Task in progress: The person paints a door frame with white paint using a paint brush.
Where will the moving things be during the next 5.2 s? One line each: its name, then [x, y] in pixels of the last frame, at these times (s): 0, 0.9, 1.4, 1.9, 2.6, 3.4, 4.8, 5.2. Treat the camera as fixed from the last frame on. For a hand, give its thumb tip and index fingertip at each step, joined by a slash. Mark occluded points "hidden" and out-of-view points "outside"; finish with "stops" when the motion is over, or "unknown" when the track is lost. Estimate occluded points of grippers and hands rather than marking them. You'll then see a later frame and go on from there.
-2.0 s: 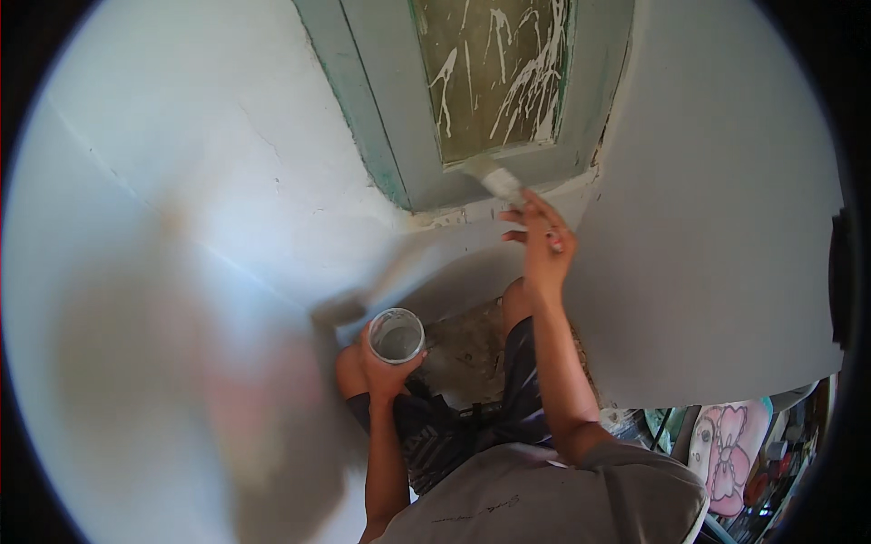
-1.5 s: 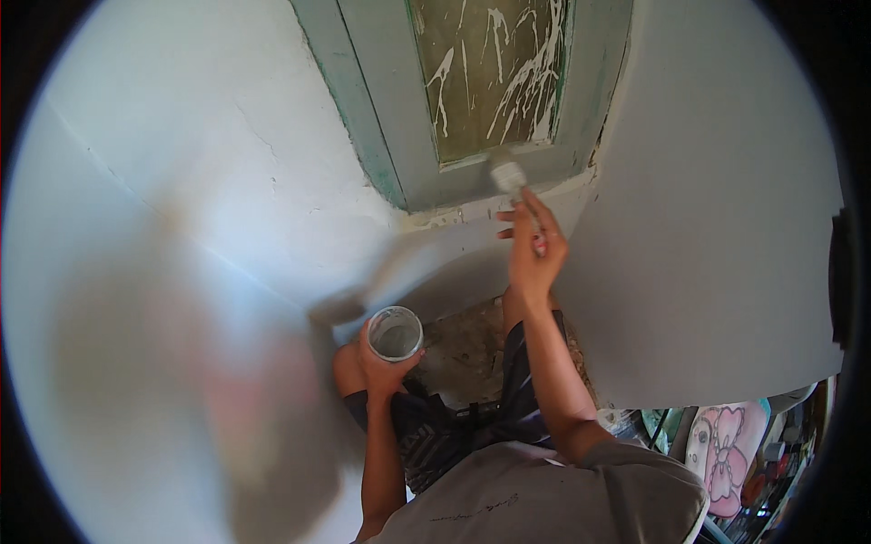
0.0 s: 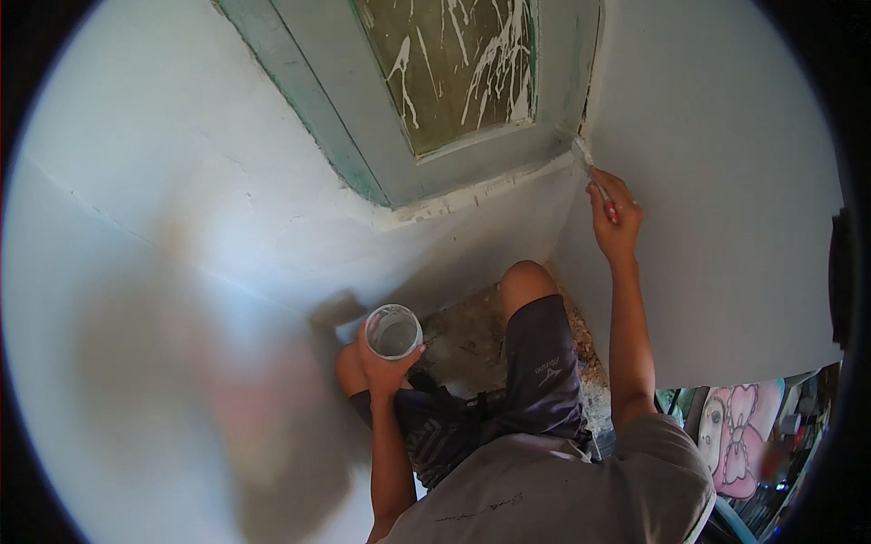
paint brush: [591, 169] [504, 199] [497, 194] [488, 208] [553, 186] [442, 235] [494, 329] [504, 351]
clear plastic paint jar: [393, 335] [393, 335] [394, 334] [393, 335] [394, 335] [393, 335] [442, 338] [451, 331]
left hand: [422, 349]/[374, 317] [421, 349]/[373, 317] [422, 348]/[375, 317] [421, 350]/[372, 317] [422, 349]/[375, 317] [422, 351]/[374, 318] [464, 355]/[421, 314] [475, 346]/[425, 301]
right hand: [591, 186]/[591, 169] [507, 222]/[504, 202] [494, 219]/[495, 198] [497, 229]/[492, 209] [549, 203]/[554, 187] [454, 259]/[448, 238] [523, 324]/[508, 319] [511, 367]/[508, 350]

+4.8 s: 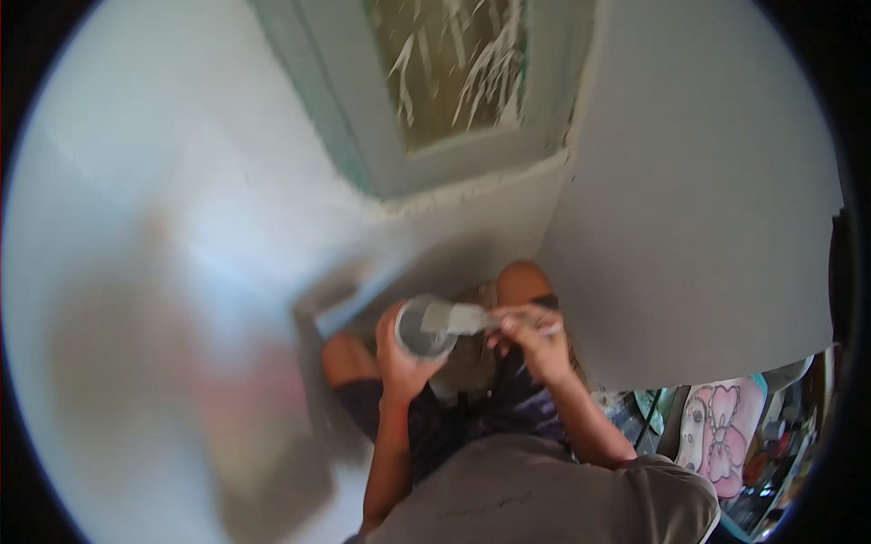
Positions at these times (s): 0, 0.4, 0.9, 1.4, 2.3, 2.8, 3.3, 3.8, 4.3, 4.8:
paint brush: [479, 320] [490, 339] [479, 342] [491, 344] [510, 307] [515, 275] [522, 288] [626, 203] outside [605, 40]
clear plastic paint jar: [426, 329] [437, 319] [445, 307] [450, 300] [463, 280] [459, 278] [456, 268] [516, 181] [505, 115] [440, 206]
left hand: [448, 348]/[407, 304] [459, 336]/[413, 287] [461, 321]/[431, 279] [469, 317]/[445, 277] [484, 300]/[433, 242] [493, 305]/[432, 248] [502, 303]/[434, 240] [561, 234]/[494, 145] [553, 148]/[476, 73] [484, 240]/[413, 170]
right hand: [508, 316]/[493, 311] [496, 354]/[494, 338] [463, 343]/[472, 333] [471, 344]/[478, 326] [518, 314]/[520, 294] [562, 276]/[544, 276] [549, 322]/[550, 301] [652, 232]/[646, 214] outside [611, 44]/[609, 39]

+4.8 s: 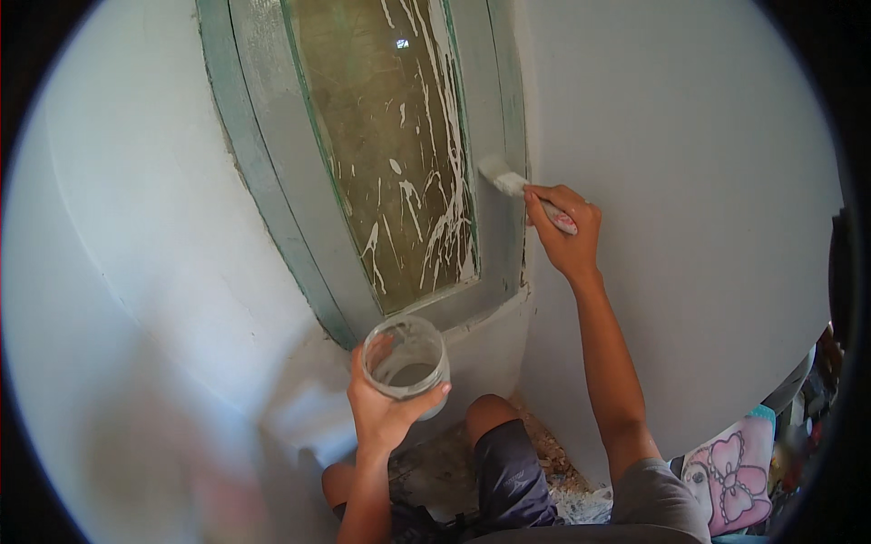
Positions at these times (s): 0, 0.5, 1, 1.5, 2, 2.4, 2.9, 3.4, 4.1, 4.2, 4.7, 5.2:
paint brush: [524, 192] [518, 143] [512, 56] [517, 273] [515, 199] [518, 208] [514, 300] [520, 220] [521, 307] [525, 298] [516, 321] [521, 283]
clear plastic paint jar: [406, 364] [412, 442] [412, 461] stops
left hand: [443, 388]/[382, 336] [435, 457]/[391, 429] [436, 474]/[397, 450] [435, 478]/[398, 453] [434, 476]/[395, 451] [435, 477]/[397, 452] [433, 477]/[397, 452] [434, 477]/[392, 452] [433, 479]/[399, 455] stops
right hand: [529, 195]/[527, 188] [516, 135]/[515, 141] [517, 55]/[514, 52] [520, 275]/[518, 271] [513, 197]/[513, 195] [520, 219]/[517, 209] [514, 300]/[513, 295] [519, 223]/[518, 218] [520, 312]/[520, 305] [522, 304]/[521, 298] [515, 326]/[513, 320] [521, 299]/[517, 290]

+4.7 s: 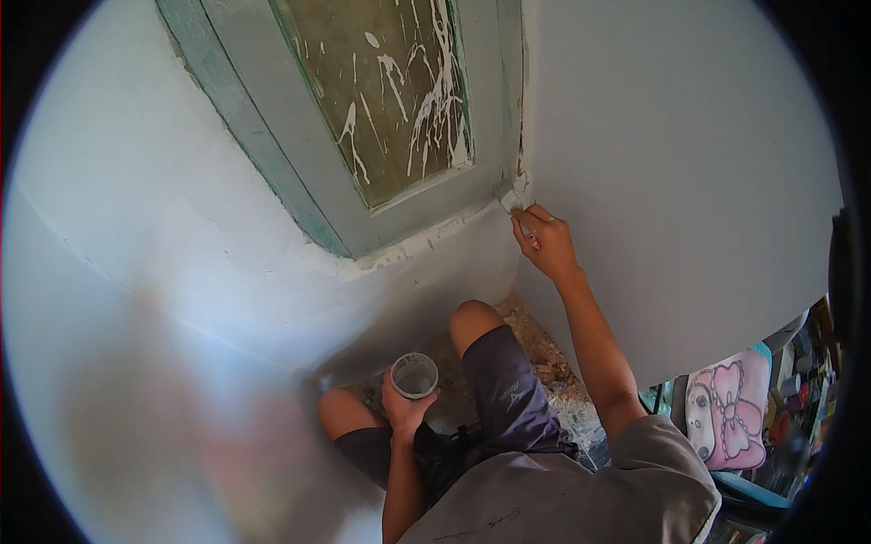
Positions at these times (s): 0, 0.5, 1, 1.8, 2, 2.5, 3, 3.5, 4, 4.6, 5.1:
paint brush: [517, 214] [523, 170] [517, 206] [518, 204] [518, 193] outside [513, 79] outside outside outside hidden
left hand: [436, 391]/[397, 366] [436, 391]/[399, 366] [436, 392]/[401, 366] [437, 393]/[398, 367] [441, 391]/[403, 363] [442, 389]/[401, 363] [444, 390]/[412, 366] [441, 387]/[406, 364] [443, 389]/[413, 366] [442, 380]/[410, 353] [439, 366]/[409, 339]
right hand: [516, 218]/[514, 212] [523, 188]/[519, 177] [518, 220]/[514, 210] [519, 216]/[514, 205] [514, 196]/[513, 192] outside [516, 87]/[513, 78] outside outside unknown

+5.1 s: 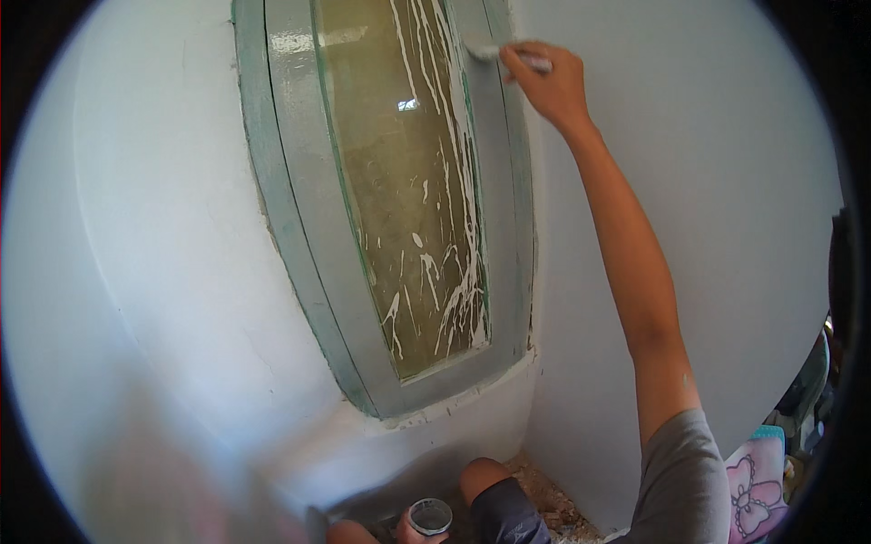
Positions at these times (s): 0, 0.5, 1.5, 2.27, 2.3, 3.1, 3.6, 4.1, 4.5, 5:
paint brush: [504, 54] [535, 353] [495, 531] [488, 537] [487, 537] [493, 523] [504, 478] [538, 401] [604, 135] [545, 2]
clear plastic paint jar: [429, 518] [441, 525] [462, 533] [463, 531] [463, 531] [452, 524] [453, 486] [480, 405] [508, 157] [461, 11]
left hand: [447, 518]/[419, 493] [461, 541]/[429, 513] outside/[441, 512] outside/[447, 510] outside/[447, 509] [474, 538]/[431, 503] [481, 501]/[433, 467] [512, 426]/[462, 383] [584, 167]/[483, 154] [521, 2]/[441, 21]
right hand: [503, 53]/[506, 56] [542, 343]/[537, 348] [502, 533]/[498, 526] [491, 542]/[490, 532] [488, 543]/[487, 533] [504, 516]/[502, 512] [535, 474]/[524, 475] [559, 409]/[557, 398] [647, 144]/[631, 134] [579, 2]/[562, 3]

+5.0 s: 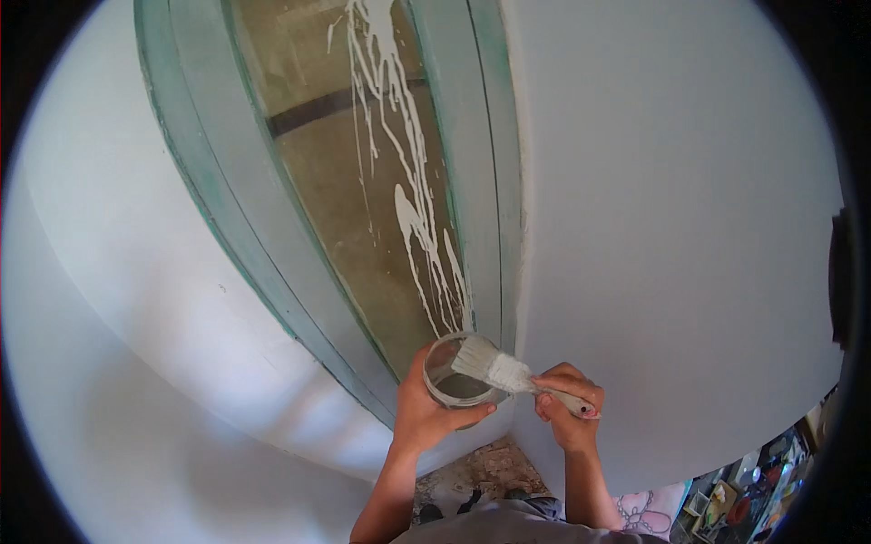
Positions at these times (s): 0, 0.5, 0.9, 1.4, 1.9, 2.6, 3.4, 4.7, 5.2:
paint brush: [520, 378] [537, 222] [512, 121] [511, 195] [512, 158] [507, 159] [504, 125] [506, 151] [502, 347]
clear plastic paint jar: [463, 373] [433, 357] [402, 372] [410, 378] [401, 385] [398, 391] [394, 396] [396, 397] [400, 400]
left hand: [492, 408]/[453, 345] [468, 392]/[425, 327] [436, 406]/[390, 346] [440, 410]/[399, 353] [428, 417]/[388, 360] [429, 423]/[388, 365] [425, 427]/[386, 373] [425, 428]/[387, 376] [428, 430]/[393, 376]
right hand: [535, 398]/[532, 379] [554, 235]/[547, 223] [518, 130]/[516, 120] [516, 203]/[513, 190] [509, 153]/[510, 160] [509, 163]/[507, 156] [503, 122]/[504, 126] [488, 157]/[493, 150] [502, 359]/[497, 345]

